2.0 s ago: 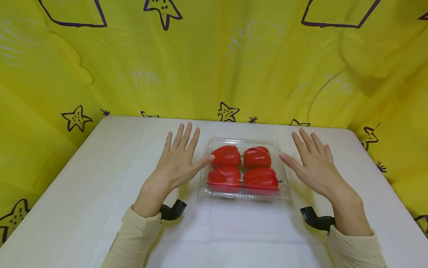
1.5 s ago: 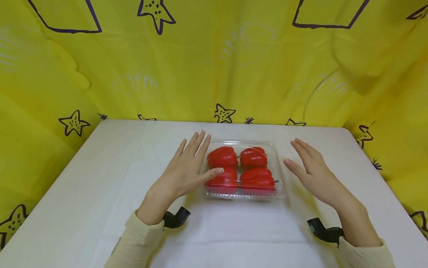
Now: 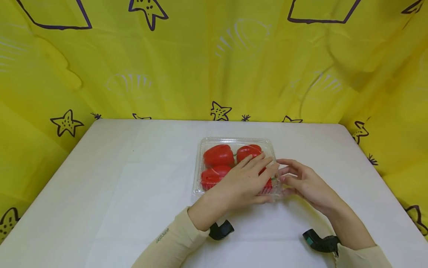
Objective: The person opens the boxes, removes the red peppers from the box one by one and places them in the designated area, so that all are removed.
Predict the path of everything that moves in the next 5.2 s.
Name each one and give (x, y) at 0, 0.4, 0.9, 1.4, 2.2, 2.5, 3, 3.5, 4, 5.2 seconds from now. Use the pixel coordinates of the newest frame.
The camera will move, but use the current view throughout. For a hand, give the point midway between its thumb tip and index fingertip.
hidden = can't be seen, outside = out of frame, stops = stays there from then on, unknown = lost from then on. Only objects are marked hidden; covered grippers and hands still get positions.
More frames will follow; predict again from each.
red bell pepper: (263, 183) (263, 183) (263, 183) (263, 183) (263, 183) (263, 183) (263, 183) (263, 183) (263, 183) (254, 181)
left hand: (278, 183) (281, 189) (284, 190) (283, 191) (282, 191) (284, 189) (280, 185) (281, 182) (267, 182) (211, 175)

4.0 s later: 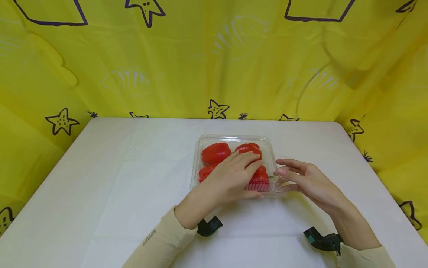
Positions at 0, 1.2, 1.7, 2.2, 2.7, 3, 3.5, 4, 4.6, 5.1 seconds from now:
left hand: (265, 180) (209, 173) (210, 173) (209, 172) (205, 170) (204, 169) (204, 170) (203, 172) (211, 169) unknown
right hand: (281, 167) (278, 168) (278, 168) (278, 166) (279, 167) (280, 168) (281, 165) (283, 155) (286, 142) (298, 128)

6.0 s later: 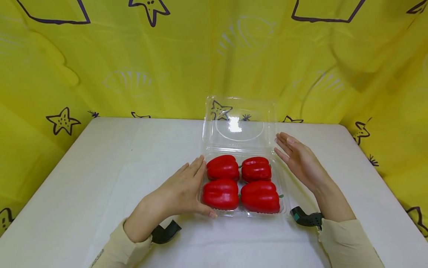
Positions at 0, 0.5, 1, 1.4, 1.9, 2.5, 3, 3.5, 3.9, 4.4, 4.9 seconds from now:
right hand: (287, 135) (285, 140) (282, 143) (281, 146) (282, 147) (265, 171) (258, 190) (253, 193) stops

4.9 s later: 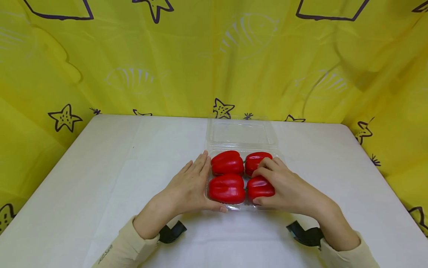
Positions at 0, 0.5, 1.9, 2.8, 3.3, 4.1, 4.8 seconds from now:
red bell pepper: (264, 189) (266, 189) (278, 173) (287, 157) (291, 150) (297, 146) (297, 148)
right hand: (257, 193) (260, 189) (272, 172) (284, 155) (292, 148) (298, 144) (298, 146)

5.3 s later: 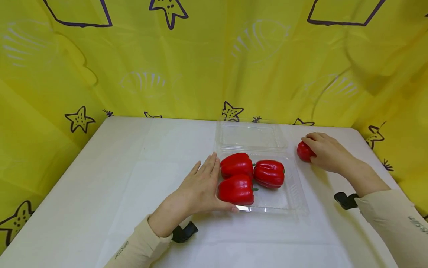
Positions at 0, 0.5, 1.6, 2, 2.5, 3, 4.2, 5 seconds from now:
right hand: (309, 148) (308, 148) (298, 147) (288, 152) (274, 162) (267, 172) (265, 174) (271, 167)

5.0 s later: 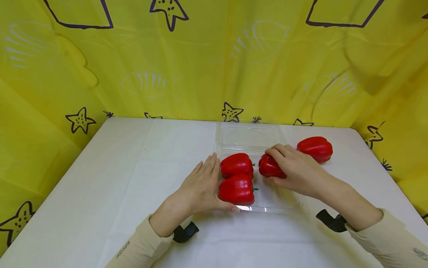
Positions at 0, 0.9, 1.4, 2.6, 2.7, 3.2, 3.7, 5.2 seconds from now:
red bell pepper: (274, 166) (289, 152) (302, 148) (335, 139) (338, 138) (346, 139) (345, 145) (343, 150)
right hand: (271, 167) (288, 154) (302, 149) (337, 140) (339, 140) (349, 140) (348, 145) (344, 151)

